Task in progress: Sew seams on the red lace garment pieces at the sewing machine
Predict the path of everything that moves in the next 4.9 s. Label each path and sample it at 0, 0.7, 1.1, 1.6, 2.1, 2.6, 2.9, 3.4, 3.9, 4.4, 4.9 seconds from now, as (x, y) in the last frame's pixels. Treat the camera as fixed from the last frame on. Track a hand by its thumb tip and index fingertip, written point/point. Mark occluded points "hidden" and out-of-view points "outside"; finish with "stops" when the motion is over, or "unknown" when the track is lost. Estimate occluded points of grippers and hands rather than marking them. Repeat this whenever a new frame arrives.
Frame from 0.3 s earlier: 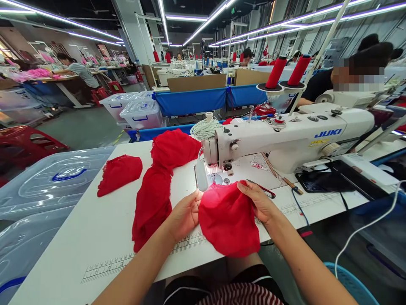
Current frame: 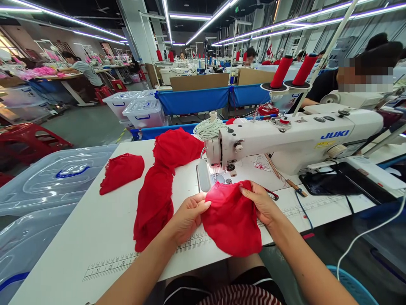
red lace garment piece: (231, 218) (226, 234) (222, 235) (214, 226) (220, 223) (220, 222) (221, 222) (221, 222) (220, 222) (224, 224) (234, 223)
left hand: (213, 200)/(219, 195) (218, 205)/(221, 208) (207, 238)/(206, 221) (208, 199)/(207, 205) (219, 189)/(221, 192) (219, 190)/(218, 195) (218, 188)/(216, 191) (219, 192)/(217, 191) (216, 187)/(216, 189) (213, 206)/(208, 207) (234, 234)/(234, 235)
right hand: (240, 187)/(242, 186) (232, 203)/(228, 197) (236, 202)/(231, 194) (235, 193)/(233, 193) (238, 182)/(242, 195) (240, 182)/(241, 193) (241, 181)/(243, 194) (241, 182)/(242, 195) (236, 186)/(236, 192) (244, 185)/(242, 184) (231, 202)/(226, 204)

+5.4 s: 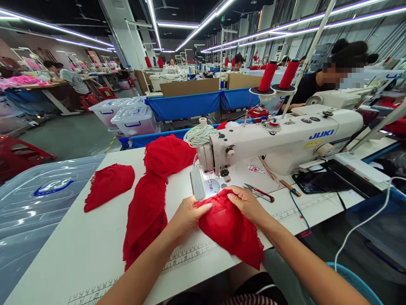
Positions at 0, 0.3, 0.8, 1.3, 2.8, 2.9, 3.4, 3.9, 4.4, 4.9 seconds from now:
red lace garment piece: (230, 226) (231, 223) (229, 224) (235, 251) (234, 234) (234, 233) (234, 234) (232, 237) (231, 234) (228, 239)
red and black thread snips: (259, 192) (259, 192) (259, 192) (259, 192) (259, 192) (259, 192) (259, 192) (259, 192) (258, 190) (225, 206)
left hand: (219, 205)/(213, 209) (215, 194)/(212, 203) (214, 200)/(210, 204) (227, 239)/(226, 231) (219, 207)/(217, 215) (219, 205)/(217, 213) (217, 201)/(220, 210) (215, 199)/(213, 212) (213, 198)/(204, 214) (213, 199)/(221, 206)
right hand: (226, 195)/(220, 197) (227, 191)/(234, 203) (224, 206)/(219, 202) (224, 228)/(218, 225) (225, 193)/(226, 197) (227, 191)/(226, 193) (219, 205)/(216, 201) (225, 208)/(226, 209) (258, 194)/(259, 196) (229, 207)/(225, 199)

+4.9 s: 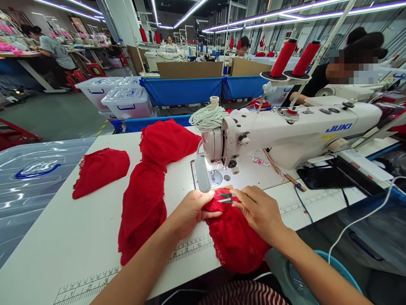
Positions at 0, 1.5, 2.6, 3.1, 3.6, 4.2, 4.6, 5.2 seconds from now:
red lace garment piece: (235, 234) (233, 234) (227, 230) (226, 231) (227, 231) (228, 229) (231, 232) (231, 232)
red and black thread snips: (231, 199) (250, 197) (231, 202) (230, 201) (238, 198) (248, 192) (239, 199) (247, 193)
left hand: (220, 191)/(227, 198) (223, 199)/(214, 210) (223, 195)/(213, 208) (224, 197)/(219, 210) (225, 199)/(224, 206) (228, 201)/(223, 212) (230, 207)/(217, 208) (233, 205)/(228, 204)
right hand: (235, 200)/(231, 191) (241, 200)/(246, 203) (225, 206)/(224, 217) (225, 204)/(222, 215) (238, 193)/(231, 203) (241, 189)/(242, 193) (230, 200)/(228, 199) (234, 193)/(237, 200)

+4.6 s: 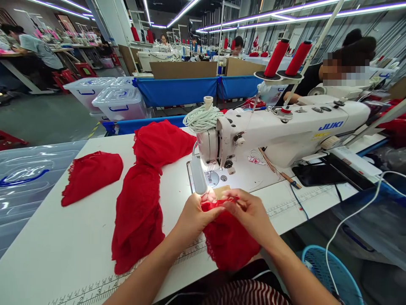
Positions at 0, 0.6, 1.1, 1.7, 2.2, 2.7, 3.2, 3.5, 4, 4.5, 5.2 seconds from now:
red lace garment piece: (229, 234) (229, 234) (223, 240) (222, 242) (222, 236) (235, 238) (250, 264) (250, 252) (233, 245) (228, 239) (230, 249)
red and black thread snips: (236, 200) (244, 193) (233, 203) (226, 201) (264, 189) (278, 197) stops
left hand: (227, 208)/(214, 209) (230, 206)/(225, 206) (218, 192)/(225, 198) (219, 193)/(224, 209) (214, 209)/(206, 218) (222, 228)/(218, 235) (238, 270)/(232, 233) (231, 246)/(230, 259) (235, 240)/(237, 254) (224, 232)/(224, 228) (228, 243)/(225, 238)
right hand: (227, 201)/(225, 200) (231, 194)/(234, 201) (235, 207)/(228, 204) (228, 202)/(230, 210) (268, 193)/(264, 185) (211, 288)/(227, 239) (242, 231)/(253, 255) (251, 205)/(252, 215) (221, 237)/(229, 237) (237, 220)/(239, 229) (230, 236)/(227, 234)

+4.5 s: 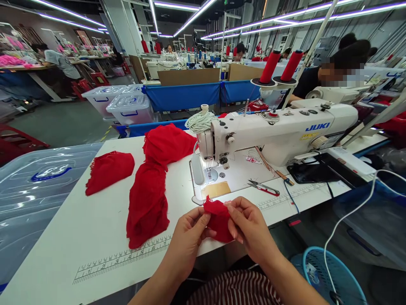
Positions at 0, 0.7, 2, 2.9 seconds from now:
red lace garment piece: (219, 219) (220, 226) (215, 235) (209, 216)
left hand: (215, 213)/(217, 212) (217, 219)/(217, 219) (216, 228)/(212, 231) (196, 219)/(202, 222)
right hand: (227, 204)/(229, 213) (220, 216)/(219, 215) (219, 229)/(215, 223) (212, 220)/(208, 223)

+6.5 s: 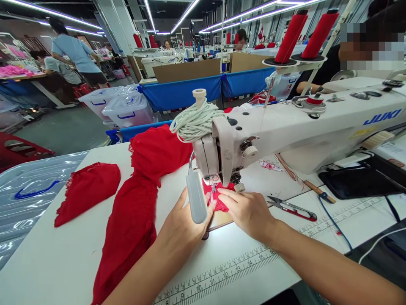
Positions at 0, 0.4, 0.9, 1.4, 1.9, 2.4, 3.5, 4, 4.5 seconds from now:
left hand: (204, 213)/(218, 205) (208, 208)/(212, 208) (212, 202)/(217, 192) (215, 193)/(214, 207) (216, 198)/(218, 207) unknown
right hand: (233, 201)/(221, 200) (234, 202)/(224, 204) (229, 198)/(223, 202) (229, 195)/(221, 189) (228, 196)/(222, 197) (231, 205)/(224, 212) (235, 197)/(230, 205) (235, 199)/(226, 203) (230, 194)/(224, 199)

